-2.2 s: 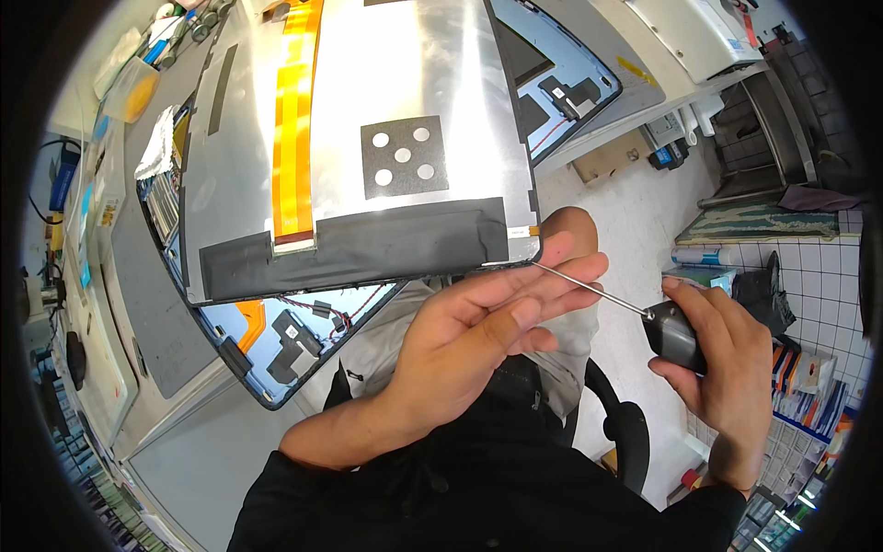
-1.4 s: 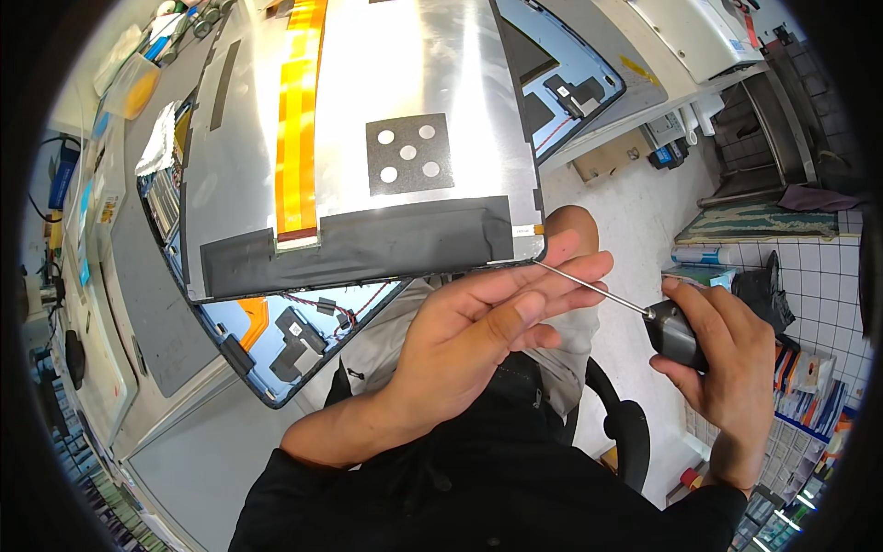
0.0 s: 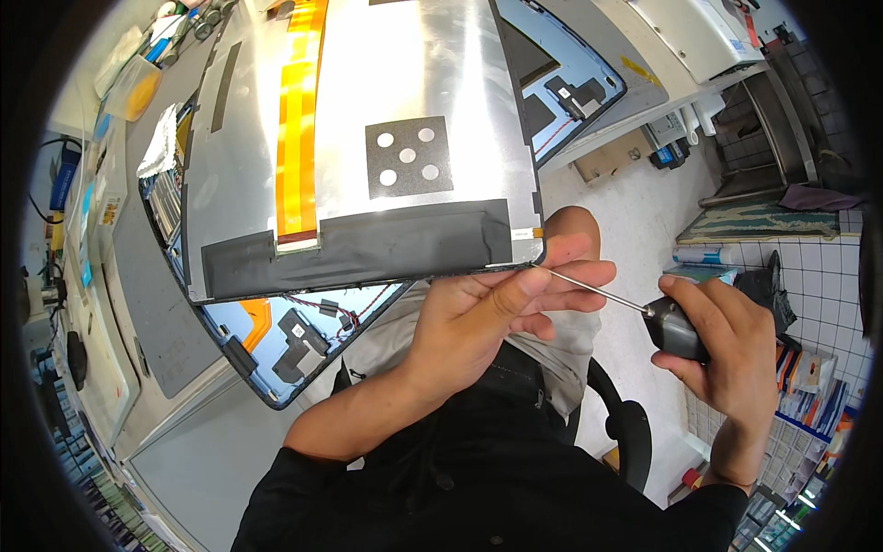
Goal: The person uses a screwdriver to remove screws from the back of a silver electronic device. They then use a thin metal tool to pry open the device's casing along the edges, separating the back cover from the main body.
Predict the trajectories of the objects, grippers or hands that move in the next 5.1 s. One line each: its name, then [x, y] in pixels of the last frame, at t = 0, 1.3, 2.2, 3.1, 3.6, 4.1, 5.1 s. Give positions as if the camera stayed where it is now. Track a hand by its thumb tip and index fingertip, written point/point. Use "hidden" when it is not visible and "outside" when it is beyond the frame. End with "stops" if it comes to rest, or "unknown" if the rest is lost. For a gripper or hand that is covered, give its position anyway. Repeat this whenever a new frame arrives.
black electric rotary tool with thin metal shaft: [673, 328] [674, 362] [663, 376] [654, 378] [655, 378] [657, 373] [663, 365]
silver tablet display panel with orange ribbon cable: [360, 117] [362, 122] [395, 115] [393, 115] stops
left hand: [534, 271]/[576, 235] [509, 324]/[533, 245] [550, 291]/[576, 240] [542, 301]/[566, 224] [551, 298]/[548, 209] stops
right hand: [650, 368]/[668, 280] [641, 414]/[669, 321] [641, 412]/[657, 321] [635, 420]/[648, 331] [632, 411]/[649, 324] [633, 404]/[649, 323] [642, 400]/[652, 317]

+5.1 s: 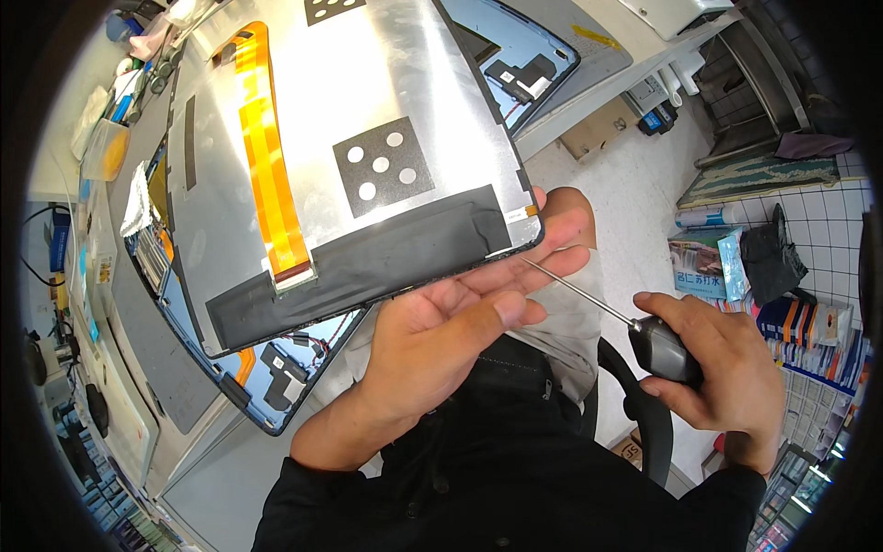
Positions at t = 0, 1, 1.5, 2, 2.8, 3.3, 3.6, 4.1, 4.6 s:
black electric rotary tool with thin metal shaft: [662, 349] [677, 346] [675, 345] [674, 346] [548, 382] [484, 398] [465, 404] [474, 400] [482, 391]
silver tablet display panel with orange ribbon cable: [330, 139] [329, 139] [329, 138] [330, 139] [330, 140] [330, 140] [330, 140] [344, 129] [350, 122]
right hand: [644, 388]/[645, 300] [661, 377]/[663, 287] [655, 388]/[663, 293] [653, 385]/[660, 293] [534, 403]/[572, 361] [593, 322]/[588, 294] [563, 269]/[554, 235] [583, 248]/[574, 207] [587, 213]/[589, 201]

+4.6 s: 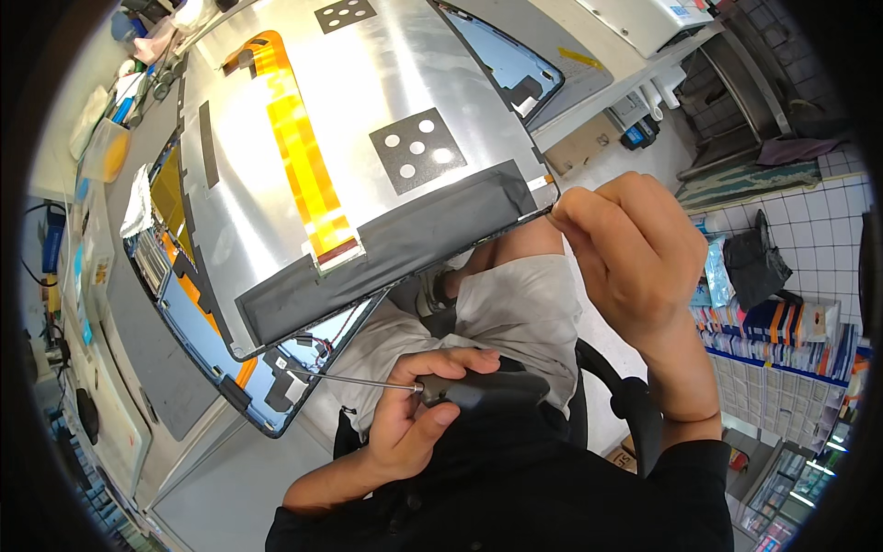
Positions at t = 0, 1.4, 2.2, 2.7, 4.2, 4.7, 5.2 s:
black electric rotary tool with thin metal shaft: [476, 392] hidden [472, 383] [469, 386] [473, 385] [570, 372] [677, 315]
right hand: [571, 221]/[573, 209] [571, 228]/[574, 208] [565, 232]/[578, 214] [579, 242]/[577, 206] [596, 274]/[618, 276] [559, 411]/[584, 308] [647, 357]/[674, 273]

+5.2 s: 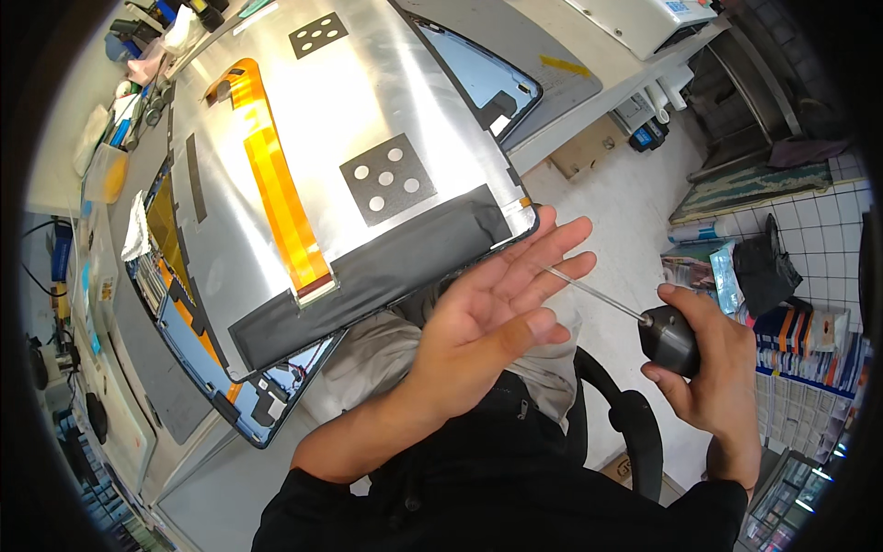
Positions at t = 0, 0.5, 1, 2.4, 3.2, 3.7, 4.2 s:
black electric rotary tool with thin metal shaft: [668, 339] [672, 329] [671, 329] [670, 336] [652, 359] [644, 362] [644, 364]
left hand: [552, 320]/[541, 208] [526, 309]/[539, 214] [527, 303]/[547, 211] unknown
right hand: [634, 382]/[667, 295] [654, 362]/[672, 282] [654, 358]/[668, 271] [666, 366]/[674, 282] [625, 396]/[654, 305] [623, 401]/[648, 306] [623, 404]/[650, 308]

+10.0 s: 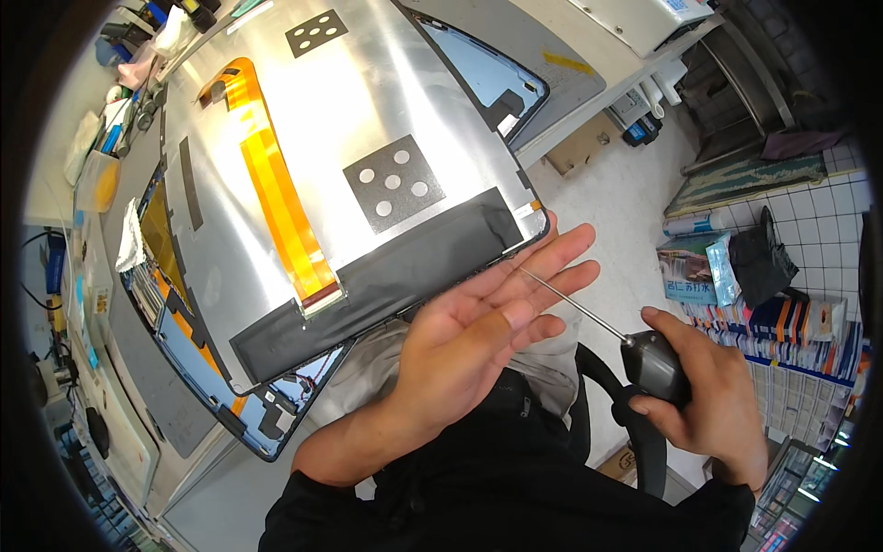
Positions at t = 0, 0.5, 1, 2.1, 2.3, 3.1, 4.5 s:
black electric rotary tool with thin metal shaft: [654, 367] [680, 108] outside [580, 18] stops
silver tablet display panel with orange ribbon cable: [333, 166] [333, 154] [333, 154] [335, 156] [338, 154] [346, 154] [346, 154]
left hand: [532, 301]/[543, 218] [502, 339]/[516, 349] [460, 342]/[495, 315] [435, 355]/[449, 277] [425, 352]/[442, 274] [455, 325]/[458, 242] [457, 334]/[462, 242]
right hand: [629, 407]/[651, 311] [657, 141]/[678, 79] outside [561, 288]/[529, 234] [555, 278]/[537, 232] [567, 224]/[571, 217] [586, 243]/[602, 243]

